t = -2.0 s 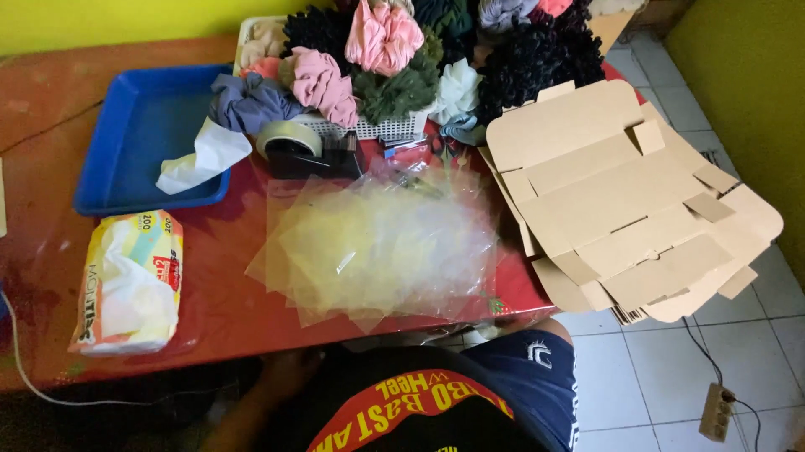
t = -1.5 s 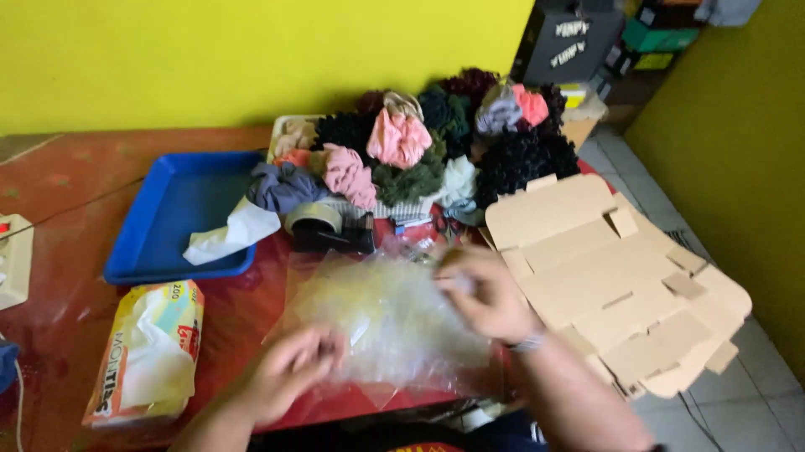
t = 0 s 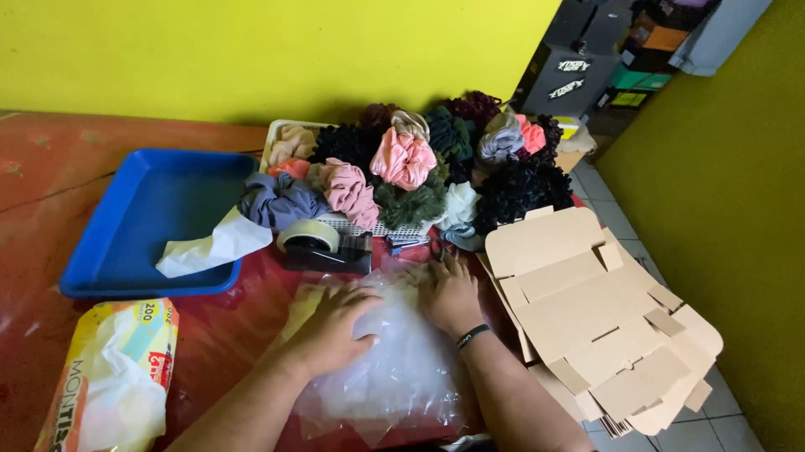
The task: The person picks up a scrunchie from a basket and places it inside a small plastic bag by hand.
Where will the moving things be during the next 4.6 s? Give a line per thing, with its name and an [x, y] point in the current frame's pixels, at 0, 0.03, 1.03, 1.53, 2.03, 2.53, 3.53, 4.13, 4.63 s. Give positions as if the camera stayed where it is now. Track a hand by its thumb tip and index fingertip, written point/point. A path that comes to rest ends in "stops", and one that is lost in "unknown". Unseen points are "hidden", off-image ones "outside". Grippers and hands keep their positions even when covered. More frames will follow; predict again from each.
black thread snips: hidden hidden [407, 288] [404, 283] [427, 271] [427, 307] [438, 286] [404, 305] [415, 297]
pile of clear plastic bags: [381, 358] [382, 358] [377, 366] [381, 366] [381, 363] [376, 357] [401, 373] [388, 365] [388, 365]
small clear plastic bag: hidden hidden hidden hidden hidden hidden [380, 303] [294, 309] [268, 292]
left hand: [378, 340]/[385, 302] [377, 341]/[383, 301] [390, 357]/[395, 320] [378, 373]/[390, 342] [376, 367]/[395, 338] [328, 333]/[311, 285] [373, 326]/[358, 283] [311, 325]/[315, 320] [255, 313]/[253, 310]
right hand: [424, 286]/[436, 256] [429, 283]/[435, 258] [419, 340]/[429, 308] [392, 299]/[406, 274] [432, 280]/[425, 280] [428, 319]/[424, 318] [425, 290]/[418, 272] [398, 318]/[396, 299] [406, 302]/[406, 292]

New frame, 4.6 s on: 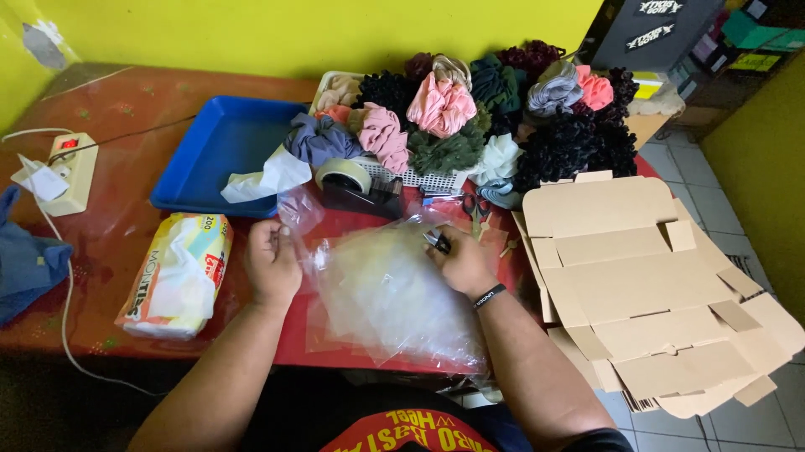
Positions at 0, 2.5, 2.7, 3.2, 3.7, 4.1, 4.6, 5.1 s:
black thread snips: [436, 241] [454, 230] [454, 230] [439, 228] [435, 241] stops
left hand: [287, 232]/[286, 230] [269, 366]/[277, 358] [309, 327]/[310, 322] [386, 250]/[396, 243] [384, 255]/[388, 252] [387, 254]/[390, 250] [391, 254]/[398, 248] [397, 252]/[403, 249]
right hand: [426, 244]/[429, 236] [441, 231]/[446, 228] [440, 229]/[446, 230] [432, 237]/[438, 221] [437, 221]/[436, 206] [422, 173]/[432, 138] [518, 75]/[522, 70] [373, 62]/[392, 21]

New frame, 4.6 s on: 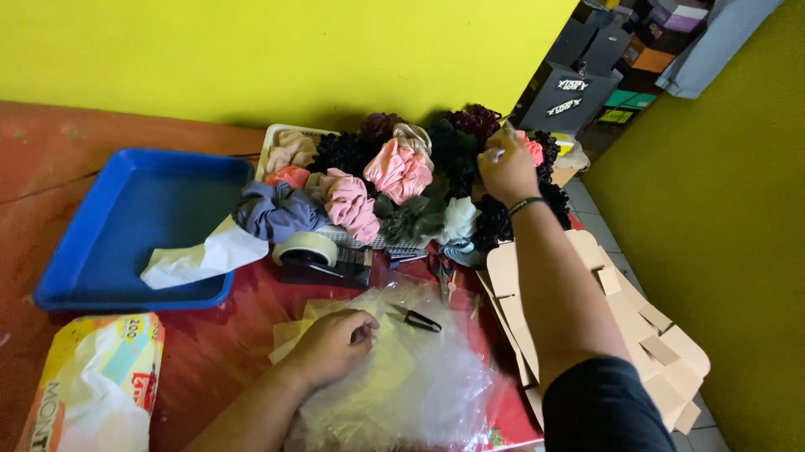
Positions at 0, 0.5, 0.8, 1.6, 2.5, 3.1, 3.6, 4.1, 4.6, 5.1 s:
beige scrunchie: [291, 149] [291, 149] [291, 149] [302, 135] [373, 321] [365, 317] [389, 307] [383, 296] [381, 302] [357, 290]
black thread snips: [416, 319] [416, 319] [416, 319] [416, 319] [419, 316] [421, 314] [427, 300] [434, 285] [430, 288] [396, 330]
left hand: [372, 339]/[376, 329] [377, 336]/[381, 329] [373, 337]/[379, 329] [374, 338]/[381, 327] [382, 335]/[381, 299] [366, 321]/[355, 307] [390, 296]/[374, 314] [341, 282]/[350, 276] [378, 323]/[386, 293] [345, 300]/[346, 284]
right hand: [482, 150]/[483, 145] [337, 131]/[355, 89] [322, 181]/[336, 178] [304, 154]/[303, 154] [406, 308]/[396, 283] [415, 320]/[412, 307] [420, 282]/[409, 269] [416, 280]/[413, 279] [412, 292]/[397, 283] [396, 346]/[397, 334]

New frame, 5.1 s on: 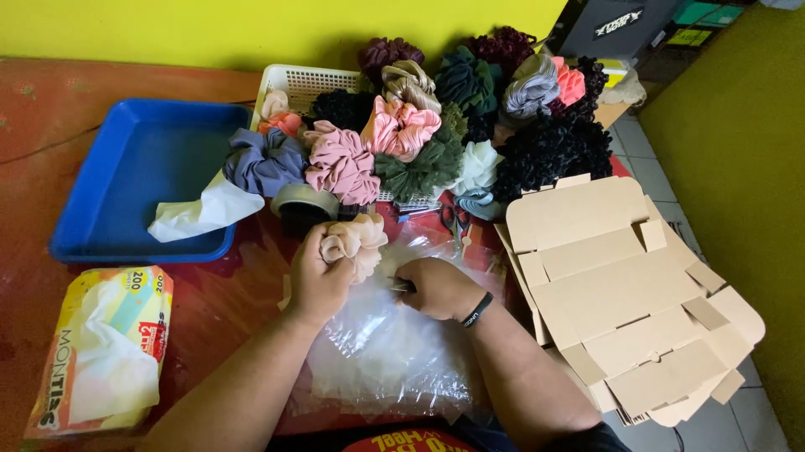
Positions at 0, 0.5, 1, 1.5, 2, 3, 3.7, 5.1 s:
beige scrunchie: [355, 245] [360, 246] [377, 269] [382, 261] [377, 271] [412, 235] [377, 262] [376, 273]
black thread snips: [401, 285] [441, 238] [427, 256] [431, 257] [420, 271] [459, 232] [436, 246] [416, 263]
left hand: [343, 255]/[343, 238] [344, 235]/[346, 234] [364, 255]/[367, 246] [387, 290]/[377, 240] [380, 281]/[371, 230] [331, 235]/[335, 226] [352, 236]/[360, 255] [375, 273]/[373, 242]
right hand: [401, 301]/[403, 289] [417, 239]/[416, 240] [401, 255]/[405, 252] [399, 260]/[406, 264] [389, 277]/[390, 263] [442, 227]/[435, 232] [409, 246]/[408, 251] [387, 270]/[395, 252]

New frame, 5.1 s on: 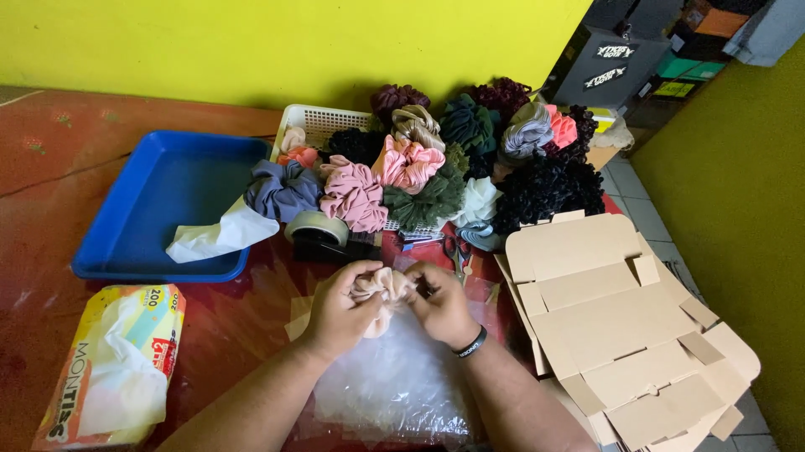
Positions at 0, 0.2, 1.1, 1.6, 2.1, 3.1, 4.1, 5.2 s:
beige scrunchie: [382, 296] [386, 296] [383, 295] [391, 289] [394, 291] [396, 285] [396, 277] [391, 281]
black thread snips: [421, 286] [434, 278] [424, 282] [438, 272] [421, 280] [422, 269] [432, 272] [442, 279]
loose white tissue: [225, 234] [225, 234] [225, 234] [225, 234] [225, 234] [53, 240] [55, 314] [55, 314]
left hand: [381, 296]/[381, 267] [378, 289]/[376, 265] [368, 275]/[374, 272] [361, 273]/[365, 273] [359, 278]/[361, 275] outside [389, 280]/[385, 257] [362, 260]/[364, 247]
right hand: [393, 293]/[401, 277] [410, 276]/[412, 280] [397, 285]/[403, 283] [416, 268]/[419, 269] [393, 290]/[396, 268] [401, 282]/[402, 277] [414, 267]/[416, 264] [422, 268]/[420, 272]

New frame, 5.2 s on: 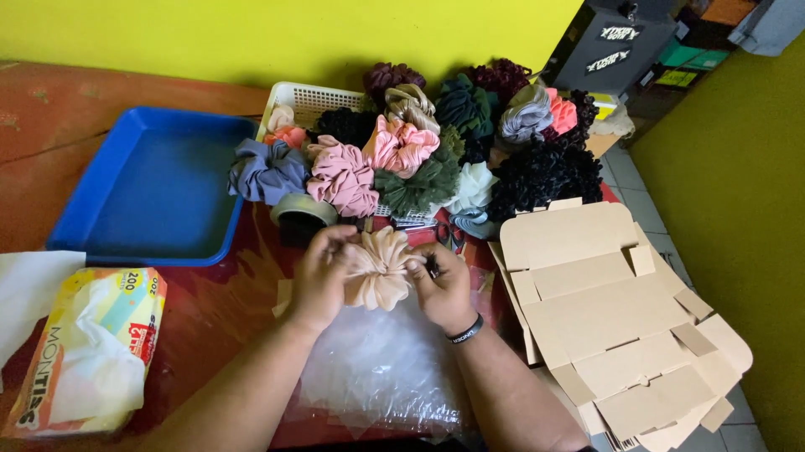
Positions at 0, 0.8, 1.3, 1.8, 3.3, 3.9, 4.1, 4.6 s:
beige scrunchie: [379, 267] [381, 278] [386, 279] [381, 272] [389, 251] [385, 273] stops
black thread snips: [431, 266] [427, 272] [435, 268] [417, 277] hidden [432, 268] stops
left hand: [349, 245]/[352, 232] [356, 256]/[355, 259] [347, 255]/[357, 255] [378, 274]/[378, 250] [372, 287]/[380, 224] [385, 277]/[381, 261] [384, 271]/[377, 265] [375, 280]/[361, 239]
right hand: [411, 255]/[409, 259] [404, 264]/[405, 266] [414, 259]/[414, 262] [386, 281]/[395, 253] [395, 320]/[404, 254] [425, 268]/[397, 268] [416, 283]/[389, 255] [396, 297]/[393, 239]

